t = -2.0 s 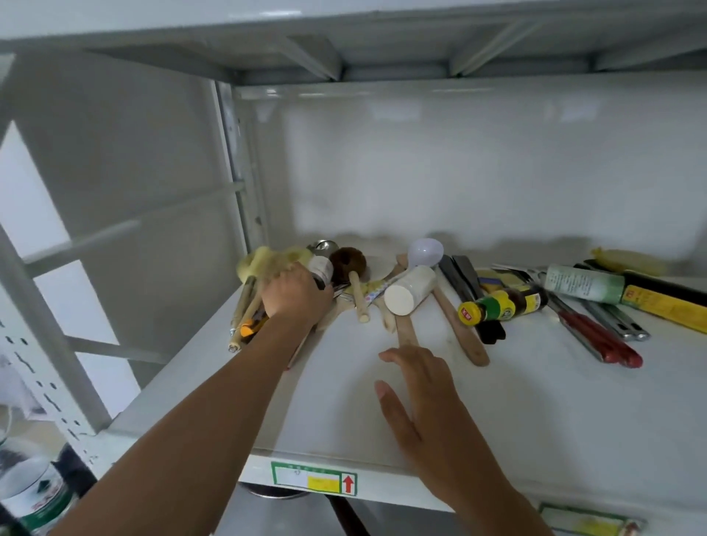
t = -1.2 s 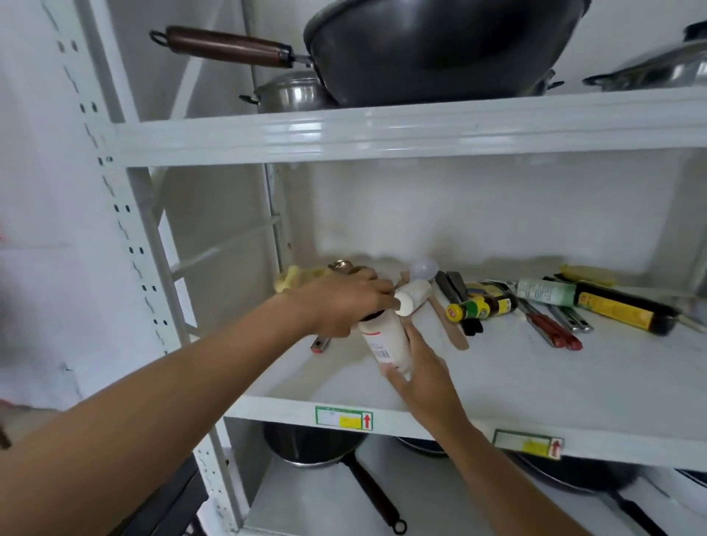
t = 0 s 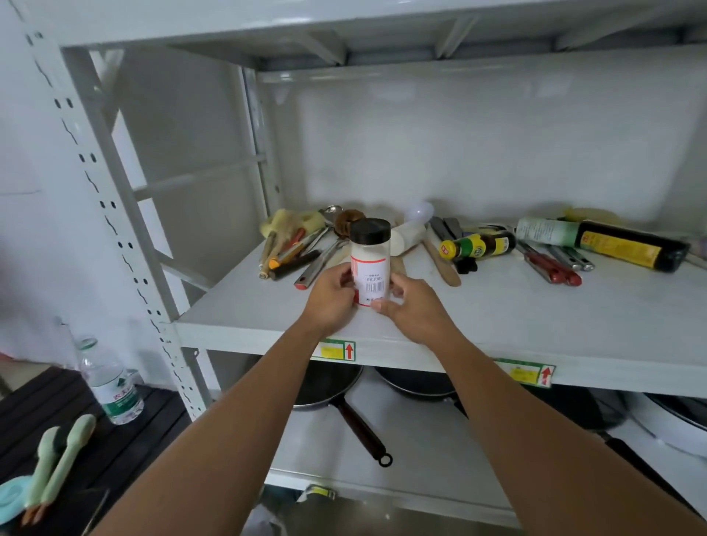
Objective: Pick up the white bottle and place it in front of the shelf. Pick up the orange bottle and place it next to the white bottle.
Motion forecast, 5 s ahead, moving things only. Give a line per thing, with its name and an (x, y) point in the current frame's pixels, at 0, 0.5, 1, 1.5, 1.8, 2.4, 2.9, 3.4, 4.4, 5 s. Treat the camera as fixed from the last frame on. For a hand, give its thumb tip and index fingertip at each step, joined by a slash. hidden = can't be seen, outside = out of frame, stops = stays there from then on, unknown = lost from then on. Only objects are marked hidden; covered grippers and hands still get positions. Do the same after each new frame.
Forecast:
small white jar with orange label: (407, 236) (407, 236) (407, 236) (407, 236) (407, 236) (407, 236) (407, 236) (407, 236) hidden (444, 225)
left hand: (352, 295)/(374, 273) (358, 286)/(366, 269) (351, 283)/(357, 266) (355, 285)/(366, 265) (345, 279)/(353, 265) (364, 285)/(358, 261) (362, 288)/(359, 259) (360, 283)/(356, 253) (383, 285)/(350, 238) (319, 249)/(320, 250)
right hand: (370, 303)/(379, 276) (370, 298)/(382, 273) (374, 294)/(387, 270) (367, 301)/(387, 269) (363, 298)/(380, 271) (362, 302)/(377, 273) (360, 303)/(376, 275) (387, 273)/(391, 254) (396, 244)/(389, 228) (430, 193)/(463, 191)

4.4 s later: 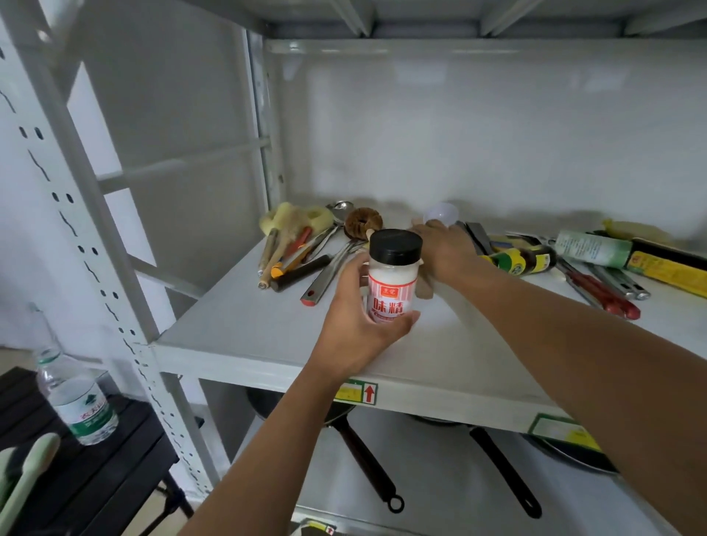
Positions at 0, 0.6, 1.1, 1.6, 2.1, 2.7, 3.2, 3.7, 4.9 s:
small white jar with orange label: hidden (499, 244) (493, 323) (486, 304) (472, 304) (476, 303) (472, 300) (474, 302) (462, 300)
left hand: (414, 314)/(373, 251) (342, 272)/(342, 271) (472, 396)/(472, 394) (465, 350)/(444, 288) (474, 340)/(456, 303) (459, 347)/(451, 304) (462, 349)/(449, 308) (463, 350)/(449, 300) (455, 344)/(441, 313)
right hand: (420, 254)/(412, 235) (489, 206)/(525, 204) (471, 289)/(510, 269) (461, 338)/(490, 316) (466, 346)/(475, 318) (462, 345)/(489, 325) (462, 345)/(470, 310) (461, 344)/(475, 312) (452, 344)/(462, 303)

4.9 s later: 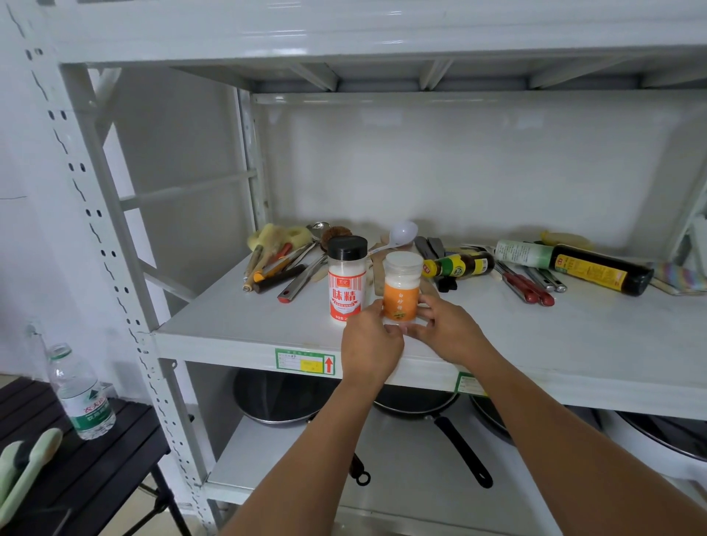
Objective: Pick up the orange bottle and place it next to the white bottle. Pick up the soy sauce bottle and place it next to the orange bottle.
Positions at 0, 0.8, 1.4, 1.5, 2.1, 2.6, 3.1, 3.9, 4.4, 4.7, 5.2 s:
brown sauce bottle with yellow cap: (458, 265) (458, 265) (458, 265) (458, 265) (452, 261) (484, 233) (505, 280) (500, 274) (496, 276) stops
left hand: (395, 321)/(386, 299) (382, 322)/(374, 298) (434, 328)/(442, 335) (455, 331)/(463, 340) (457, 332)/(466, 331) (447, 327)/(460, 333) (441, 324)/(448, 324) (446, 325)/(452, 318) (446, 320)/(449, 314) (448, 318)/(447, 313) (448, 317)/(448, 305)
right hand: (396, 324)/(407, 294) (402, 332)/(418, 286) (451, 312)/(441, 291) (472, 297)/(459, 276) (461, 271)/(455, 263) (456, 249)/(479, 234) (441, 287)/(467, 268) (450, 329)/(461, 305) (442, 323)/(460, 307) (445, 323)/(454, 306) (442, 321)/(455, 302)

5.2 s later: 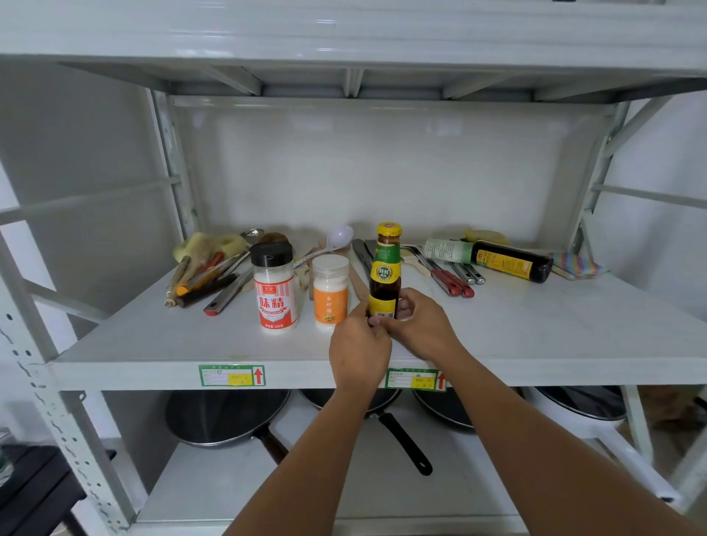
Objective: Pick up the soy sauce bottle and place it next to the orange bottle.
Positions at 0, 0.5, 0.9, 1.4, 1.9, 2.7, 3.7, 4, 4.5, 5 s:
left hand: (374, 316)/(375, 304) (374, 315)/(367, 297) (375, 315)/(372, 301) (373, 320)/(371, 305) (371, 318)/(371, 304) (373, 323)/(371, 316) (375, 320)/(372, 317) (374, 321)/(370, 317) (372, 324)/(373, 324) (381, 346)/(383, 323)
right hand: (371, 320)/(383, 300) (368, 317)/(386, 299) (374, 316)/(382, 301) (376, 315)/(386, 299) (370, 319)/(385, 300) (374, 322)/(379, 302) (378, 322)/(383, 299) (378, 322)/(383, 301) (377, 325)/(388, 290) (423, 323)/(435, 280)

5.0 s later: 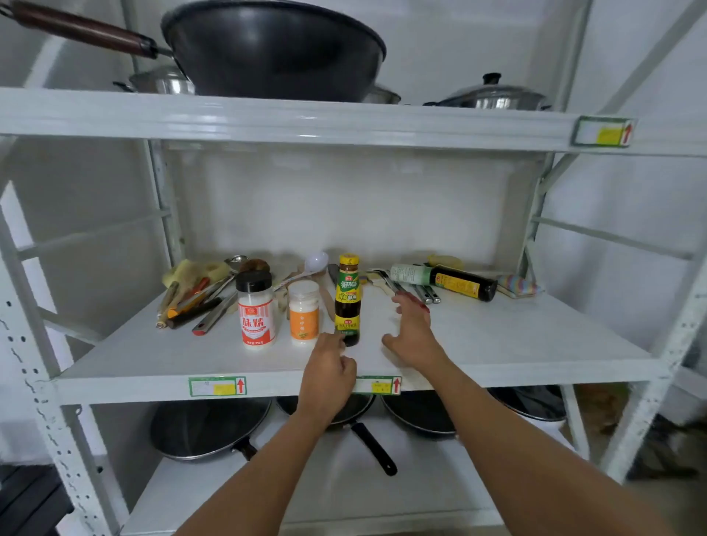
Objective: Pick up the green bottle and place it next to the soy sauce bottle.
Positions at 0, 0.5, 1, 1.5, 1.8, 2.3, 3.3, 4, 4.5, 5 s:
green and white salt shaker: (410, 273) (410, 273) (407, 271) (403, 271) (401, 302) (399, 318) (397, 313) (395, 313) stops
left hand: (347, 357)/(348, 338) (406, 339)/(415, 312) (410, 342)/(427, 315) (407, 336)/(414, 311) (388, 343)/(407, 329) (379, 355)/(381, 325) (385, 355)/(390, 330) (391, 353)/(396, 350) (389, 351)/(392, 353) (391, 351)/(385, 327)
right hand: (383, 337)/(393, 300) (452, 309)/(456, 274) (415, 280)/(414, 262) (418, 278)/(404, 261) (418, 305)/(398, 286) (417, 321)/(393, 302) (394, 326)/(399, 296) (382, 329)/(404, 315) (388, 340)/(401, 311) (390, 342)/(400, 314)

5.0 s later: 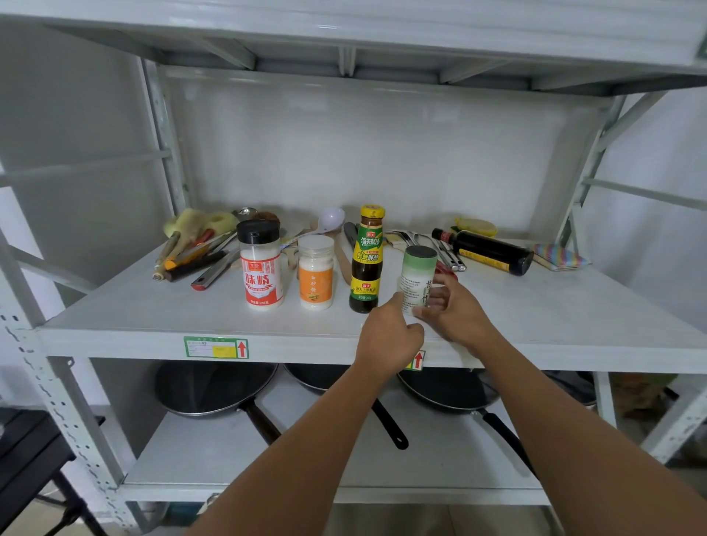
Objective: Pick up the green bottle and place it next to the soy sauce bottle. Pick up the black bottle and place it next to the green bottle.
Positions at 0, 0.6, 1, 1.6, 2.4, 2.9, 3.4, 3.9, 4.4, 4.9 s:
tall black bottle with yellow label: (486, 251) (486, 251) (486, 251) (486, 251) (486, 251) (486, 251) (487, 248) (483, 248) (495, 248) (504, 248)
left hand: (413, 322)/(407, 294) (418, 321)/(412, 293) (420, 323)/(411, 294) (419, 323)/(414, 297) (412, 337)/(407, 309) (485, 305)/(498, 287) (487, 305)/(493, 276) (505, 297)/(493, 280) (502, 293)/(491, 286) (485, 313)/(484, 267)
right hand: (411, 311)/(425, 280) (413, 315)/(421, 282) (408, 313)/(424, 282) (408, 313)/(427, 283) (432, 333)/(447, 299) (517, 312)/(525, 286) (502, 266)/(509, 246) (476, 256)/(499, 245) (492, 259)/(518, 259) (492, 265)/(510, 260)

